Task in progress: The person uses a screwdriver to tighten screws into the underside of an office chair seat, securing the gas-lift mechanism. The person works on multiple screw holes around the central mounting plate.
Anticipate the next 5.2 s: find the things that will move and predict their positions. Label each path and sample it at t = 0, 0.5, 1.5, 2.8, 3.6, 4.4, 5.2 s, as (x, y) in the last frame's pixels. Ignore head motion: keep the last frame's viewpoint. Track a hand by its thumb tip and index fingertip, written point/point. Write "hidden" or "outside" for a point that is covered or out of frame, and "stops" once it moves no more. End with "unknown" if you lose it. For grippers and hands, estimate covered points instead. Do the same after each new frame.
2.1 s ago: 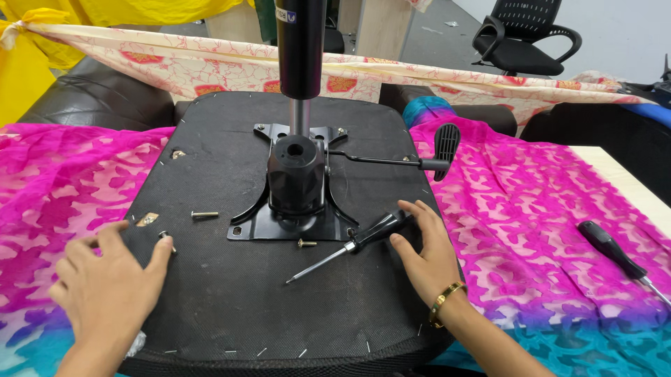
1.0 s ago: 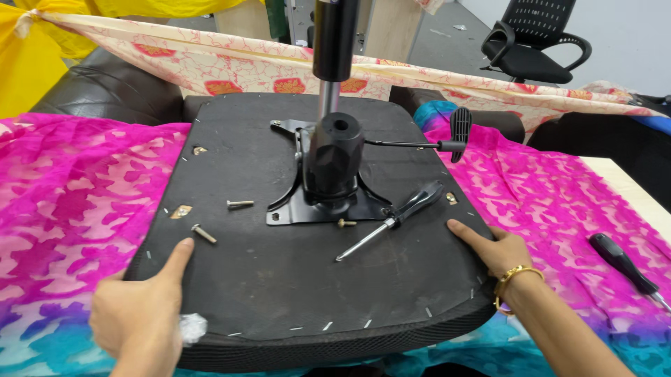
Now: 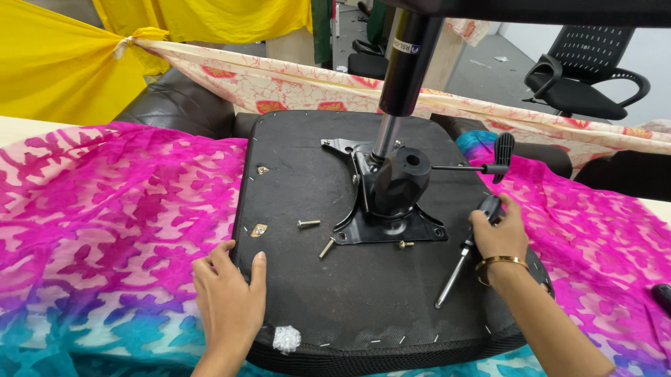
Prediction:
black-handled screwdriver: (474, 236) (300, 213) (244, 250) (239, 256) (232, 248) (230, 237) (216, 248)
left hand: (262, 257)/(228, 245) (253, 303)/(248, 275) (277, 323)/(263, 313) (270, 328)/(263, 319) (275, 329)/(260, 317) (274, 327)/(263, 316) (283, 324)/(267, 315)
right hand: (474, 214)/(502, 193) (338, 154)/(330, 126) (253, 205)/(251, 155) (237, 229)/(228, 183) (224, 224)/(215, 185) (222, 231)/(214, 190) (247, 197)/(206, 203)

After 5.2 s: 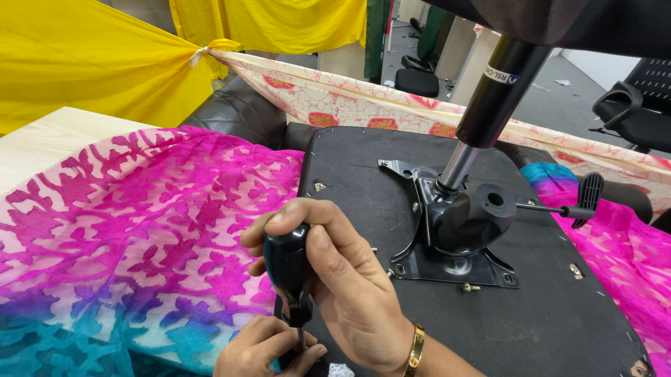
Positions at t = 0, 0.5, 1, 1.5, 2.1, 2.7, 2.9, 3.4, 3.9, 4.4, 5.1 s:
black-handled screwdriver: (290, 283) (290, 288) (300, 283) (301, 284) (295, 282) (293, 285) (297, 276) (292, 281) (297, 282) (307, 275) (300, 286)
left hand: (322, 349)/(306, 337) (322, 350)/(305, 340) (323, 351)/(305, 341) (323, 350)/(303, 341) (323, 350)/(305, 342) (323, 350)/(307, 342) (324, 349)/(308, 338) (327, 349)/(310, 335) (326, 349)/(314, 329) (322, 353)/(320, 325) (325, 353)/(321, 330)
right hand: (323, 230)/(278, 229) (319, 216)/(265, 237) (336, 215)/(287, 235) (332, 222)/(286, 236) (330, 221)/(284, 221) (289, 243)/(268, 218) (330, 217)/(281, 211) (322, 223)/(274, 217) (320, 226)/(283, 218) (345, 220)/(296, 193) (291, 255)/(289, 209)

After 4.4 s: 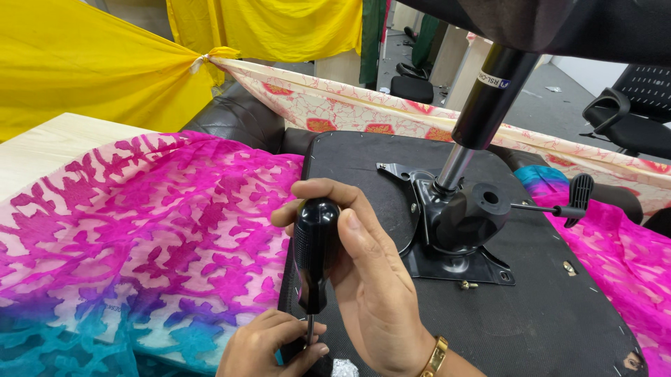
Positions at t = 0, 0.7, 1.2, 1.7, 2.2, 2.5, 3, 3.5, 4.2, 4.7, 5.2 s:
black-handled screwdriver: (313, 267) (306, 279) (307, 280) (310, 274) (314, 271) (313, 267) (307, 271) (312, 266) (313, 272) (311, 271) (307, 273)
left hand: (323, 351)/(321, 323) (327, 351)/(322, 328) (326, 353)/(322, 328) (325, 350)/(321, 330) (327, 348)/(319, 335) stops
right hand: (349, 214)/(302, 190) (298, 248)/(294, 206) (304, 246)/(292, 213) (312, 240)/(303, 205) (315, 232)/(304, 203) (346, 209)/(311, 197) (339, 216)/(298, 201) (338, 215)/(307, 197) (308, 241)/(318, 215) (319, 233)/(320, 205) (328, 224)/(325, 203)

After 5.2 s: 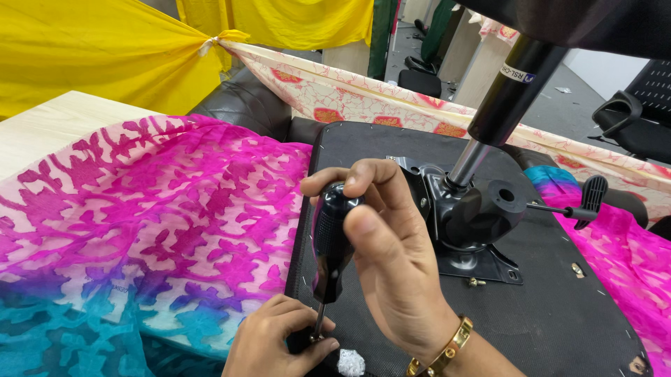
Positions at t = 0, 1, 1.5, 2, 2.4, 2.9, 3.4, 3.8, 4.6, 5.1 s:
black-handled screwdriver: (330, 260) (319, 263) (317, 258) (324, 260) (332, 260) (326, 256) (330, 253) (333, 257) (325, 262) (317, 260)
left hand: (334, 347)/(328, 325) (332, 346)/(327, 323) (336, 344)/(322, 327) (338, 348)/(329, 330) (343, 346)/(328, 326) (344, 344)/(317, 335) (342, 351)/(311, 337) (326, 359)/(329, 352) stops
right hand: (355, 210)/(349, 190) (347, 204)/(320, 202) (347, 210)/(323, 190) (336, 205)/(333, 189) (325, 222)/(344, 179) (367, 194)/(329, 177) (370, 190)/(333, 181) (342, 201)/(336, 181) (357, 209)/(323, 201) (339, 206)/(318, 200)

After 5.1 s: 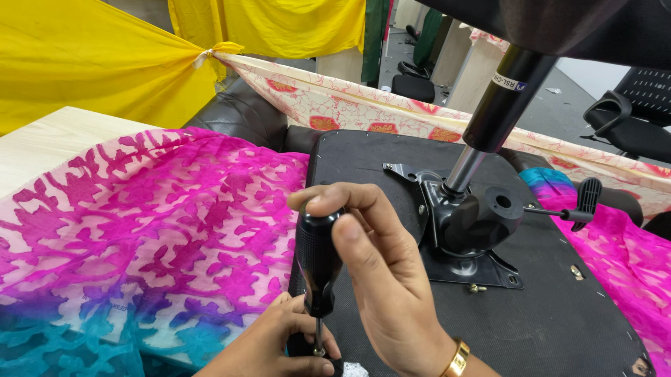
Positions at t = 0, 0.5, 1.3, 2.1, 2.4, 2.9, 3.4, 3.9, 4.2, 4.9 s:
black-handled screwdriver: (320, 276) (330, 273) (329, 281) (335, 281) (336, 281) (337, 280) (325, 281) (317, 284) (317, 291) (325, 281)
right hand: (340, 222)/(319, 216) (367, 215)/(335, 196) (331, 235)/(332, 210) (381, 214)/(337, 215) (346, 236)/(336, 213) (333, 239)/(337, 217) (331, 242)/(344, 228) (341, 234)/(340, 218) (358, 224)/(321, 237) (319, 243)/(329, 215)

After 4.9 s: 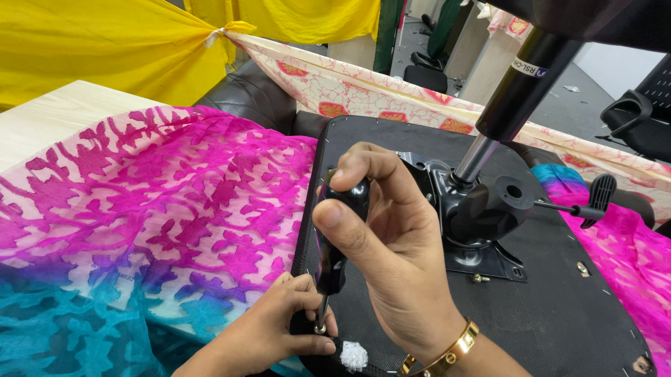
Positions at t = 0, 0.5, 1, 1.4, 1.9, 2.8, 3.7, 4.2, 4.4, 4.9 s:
black-handled screwdriver: (333, 254) (332, 245) (326, 256) (327, 255) (340, 255) (344, 258) (343, 257) (373, 266) (382, 274) (388, 272)
small metal screw: (320, 329) (321, 324) (317, 325) (318, 328) (320, 327) (326, 339) (327, 337) (334, 347) stops
left hand: (333, 353)/(329, 338) (337, 333)/(331, 322) (333, 332)/(319, 320) (338, 337)/(325, 314) (338, 333)/(321, 318) (335, 354)/(320, 330) (325, 344)/(335, 319) (325, 362)/(326, 342) (324, 355)/(319, 336) (325, 344)/(344, 315)
right hand: (329, 215)/(339, 189) (375, 182)/(341, 180) (321, 222)/(342, 189) (368, 193)/(331, 176) (391, 181)/(351, 181) (377, 188)/(343, 188) (361, 212)/(365, 186) (392, 230)/(370, 173) (388, 245)/(376, 191) (421, 221)/(383, 182)

